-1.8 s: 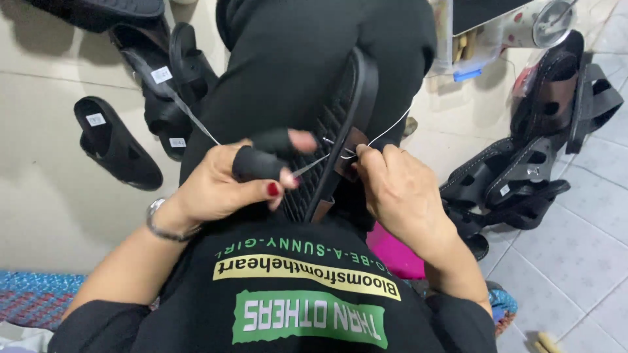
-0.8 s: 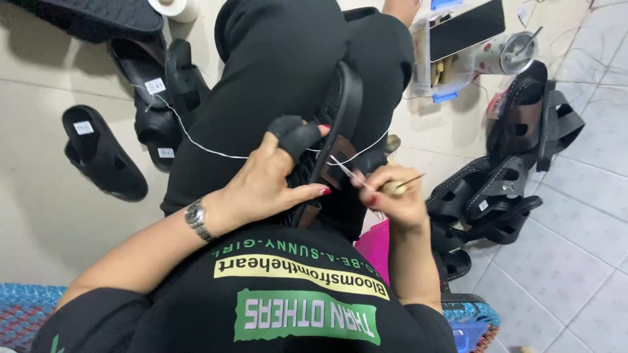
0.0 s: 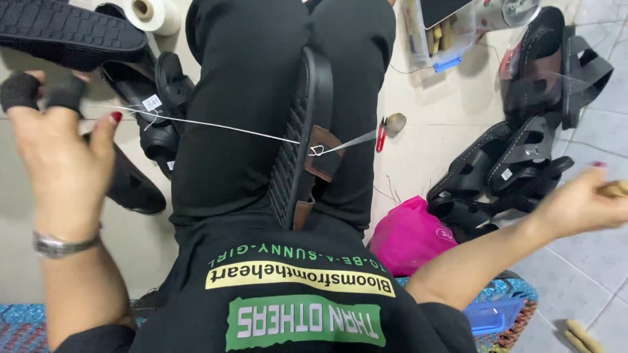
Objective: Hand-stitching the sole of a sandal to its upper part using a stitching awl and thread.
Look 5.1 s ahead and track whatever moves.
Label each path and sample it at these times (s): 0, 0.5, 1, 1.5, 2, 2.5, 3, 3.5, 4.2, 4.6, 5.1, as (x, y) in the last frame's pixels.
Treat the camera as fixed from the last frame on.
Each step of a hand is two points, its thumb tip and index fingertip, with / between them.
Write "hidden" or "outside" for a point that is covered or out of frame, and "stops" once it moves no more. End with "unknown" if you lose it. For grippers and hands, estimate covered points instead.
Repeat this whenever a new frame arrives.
black sandal with brown strap: (306, 142) (306, 142) (306, 142) (306, 142) (323, 139) (321, 142) (326, 140) (337, 133) (336, 144) (319, 142) (319, 142)
wooden-handled stitching awl: (614, 188) (400, 172) (412, 126) (392, 124) (372, 159) (365, 159) (343, 145) (361, 157) (409, 190) (516, 161) (407, 166)
white stitching thread: (294, 143) (330, 161) (298, 142) (272, 156) (305, 159) (312, 161) (319, 167) (325, 156) (344, 158) (342, 143) (323, 150)
left hand: (120, 112)/(107, 84) (295, 171)/(302, 134) (192, 193)/(183, 196) (127, 137)/(112, 103) (302, 185)/(319, 91) (308, 188)/(319, 98) (279, 181)/(271, 177) (322, 175)/(297, 160) (317, 188)/(309, 128) (226, 131)/(226, 122) (294, 192)/(291, 186)
right hand: (592, 167)/(615, 162) (368, 182)/(364, 185) (391, 127)/(390, 111) (393, 132)/(397, 126) (367, 168)/(342, 142) (361, 169)/(330, 140) (339, 158)/(343, 139) (373, 176)/(342, 143) (395, 198)/(376, 196) (505, 120)/(505, 111) (375, 167)/(375, 164)

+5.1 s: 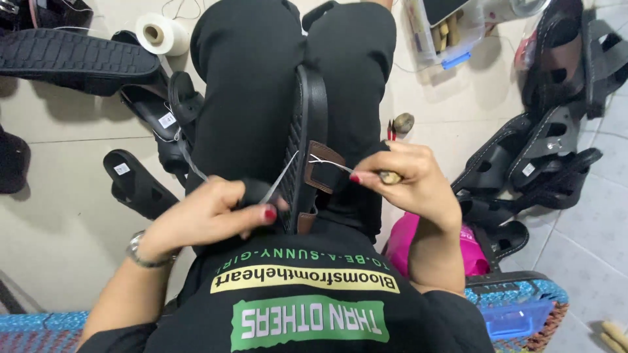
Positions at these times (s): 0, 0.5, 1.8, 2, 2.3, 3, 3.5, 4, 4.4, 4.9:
wooden-handled stitching awl: (390, 177) (364, 151) (312, 161) (315, 152) (334, 163) (385, 191) (627, 148) (400, 146) (384, 108) (431, 25)
white stitching thread: (314, 159) (294, 173) (294, 165) (297, 166) (303, 151) (320, 157) (313, 153) (324, 152) (309, 141) (314, 151)
left hand: (271, 212)/(269, 205) (271, 229)/(231, 242) (273, 190)/(250, 163) (259, 186)/(269, 167) (310, 178)/(287, 153) (288, 196)/(276, 140) (109, 126)/(77, 116) (279, 181)/(298, 150) (269, 197)/(242, 212) (272, 95)/(235, 34)
right hand: (355, 180)/(356, 176) (341, 140)/(345, 145) (318, 167)/(314, 151) (324, 161)/(318, 146) (336, 162)/(317, 149) (379, 203)/(355, 198) (608, 130)/(620, 134) (369, 155)/(364, 156) (364, 94)/(371, 100) (418, 16)/(453, 21)

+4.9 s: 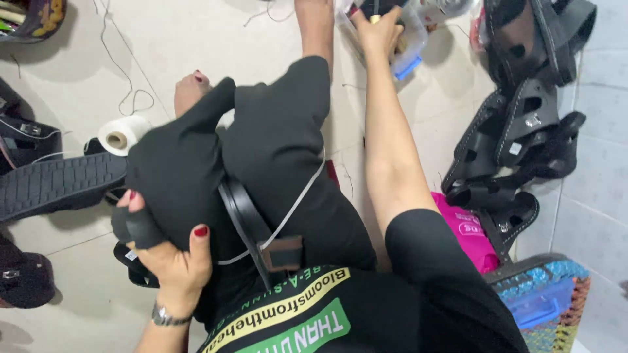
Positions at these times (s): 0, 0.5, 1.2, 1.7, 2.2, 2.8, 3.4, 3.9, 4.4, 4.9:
black sandal with brown strap: (253, 235) (253, 235) (253, 235) (253, 235) (253, 235) (284, 225) (273, 230) (281, 215) (266, 231) (274, 234)
wooden-handled stitching awl: (375, 18) (388, 7) (347, 168) (325, 218) (321, 215) (320, 231) (283, 236) (308, 235) (336, 233) (357, 239)
white stitching thread: (280, 227) (280, 227) (271, 219) (238, 220) (269, 210) (277, 228) (283, 241) (293, 209) (296, 214) (305, 211)
black smartphone: (378, 6) (376, 6) (366, 20) stops
left hand: (201, 226)/(140, 191) (201, 201)/(145, 166) (215, 251)/(200, 239) unknown
right hand: (357, 15)/(397, 4) (366, 0)/outside (317, 177)/(304, 149) (298, 229)/(291, 218) (349, 228)/(320, 208) (318, 235)/(282, 231) (293, 239)/(289, 230) (357, 253)/(291, 232) (315, 256)/(312, 244) (355, 245)/(334, 235)

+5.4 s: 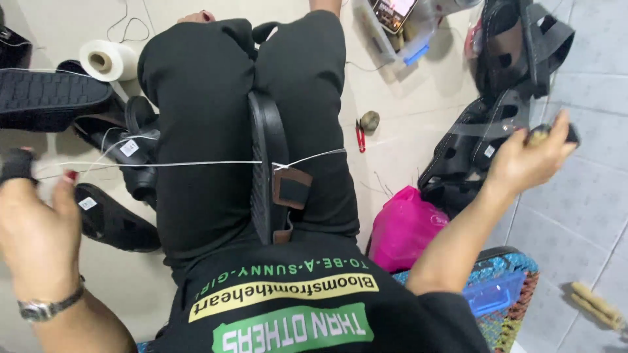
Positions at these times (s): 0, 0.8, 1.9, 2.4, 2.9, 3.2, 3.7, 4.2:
black sandal with brown strap: (272, 169) (272, 169) (272, 169) (276, 169) (278, 164) (271, 154) (286, 150) (267, 158)
wooden-handled stitching awl: (538, 137) (353, 130) hidden (323, 183) (300, 187) (289, 170) (309, 177) (329, 183)
white stitching thread: (275, 165) (293, 157) (268, 165) (258, 186) (251, 189) (246, 204) (269, 175) (279, 172)
left hand: (68, 183)/(27, 159) (278, 196)/(252, 205) (90, 195)/(50, 193) (265, 202)/(250, 126) (266, 207)/(256, 135) (228, 228)/(224, 220) (282, 192)/(248, 169) (266, 206)/(233, 153)
right hand: (522, 131)/(561, 113) (337, 114)/(338, 125) (449, 139)/(458, 103) (320, 185)/(282, 176) (307, 187)/(273, 178) (302, 180)/(297, 166) (340, 190)/(312, 172) (323, 180)/(317, 172)

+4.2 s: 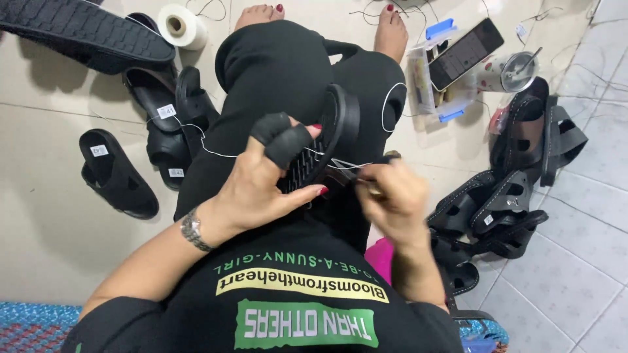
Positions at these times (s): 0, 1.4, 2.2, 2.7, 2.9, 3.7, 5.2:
black sandal with brown strap: (327, 147) (325, 154) (329, 162) (330, 152) (334, 148) (333, 157) (331, 162)
wooden-handled stitching awl: (373, 188) (435, 134) (369, 184) (346, 168) (338, 164) (376, 187) (387, 178)
white stitching thread: (336, 163) (331, 160) (325, 170) (316, 165) (321, 161) (339, 161) (324, 167)
left hand: (314, 189)/(312, 131) (228, 185)/(197, 199) (315, 187)/(341, 111) (300, 183)/(313, 169) (325, 182)/(311, 163) (302, 169)/(305, 138) (303, 184)/(327, 95)
right hand: (366, 184)/(367, 174) (417, 132)/(421, 125) (368, 181)/(344, 158) (356, 174)/(354, 164) (356, 174)/(345, 161) (382, 180)/(378, 159) (379, 180)/(355, 162)

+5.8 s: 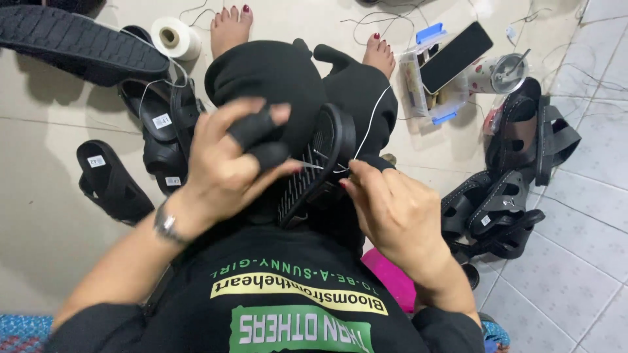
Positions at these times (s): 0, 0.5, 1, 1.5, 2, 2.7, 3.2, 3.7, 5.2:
black sandal with brown strap: (319, 164) (338, 149) (329, 154) (327, 156) (327, 156) (320, 157) (322, 136) (319, 149) (314, 147)
wooden-handled stitching awl: (345, 169) (368, 178) (389, 186) (496, 156) (563, 184) (366, 130) (374, 159) (370, 177) hidden
white stitching thread: (314, 166) (333, 158) (341, 157) (336, 156) (333, 153) (239, 165) (243, 150) (292, 163) (324, 167)
left hand: (303, 181)/(293, 144) (330, 177)/(303, 164) (315, 187)/(313, 127) (154, 90)/(140, 88) (296, 221)/(308, 203) (298, 200)/(274, 208) (269, 203)/(275, 182) unknown
right hand: (349, 175)/(353, 154) (390, 194)/(372, 161) (373, 180)/(373, 171) (473, 137)/(510, 109) (538, 173)/(561, 145) (344, 113)/(370, 67) (341, 147)/(368, 92) (363, 178)/(335, 162) (391, 220)/(373, 193)

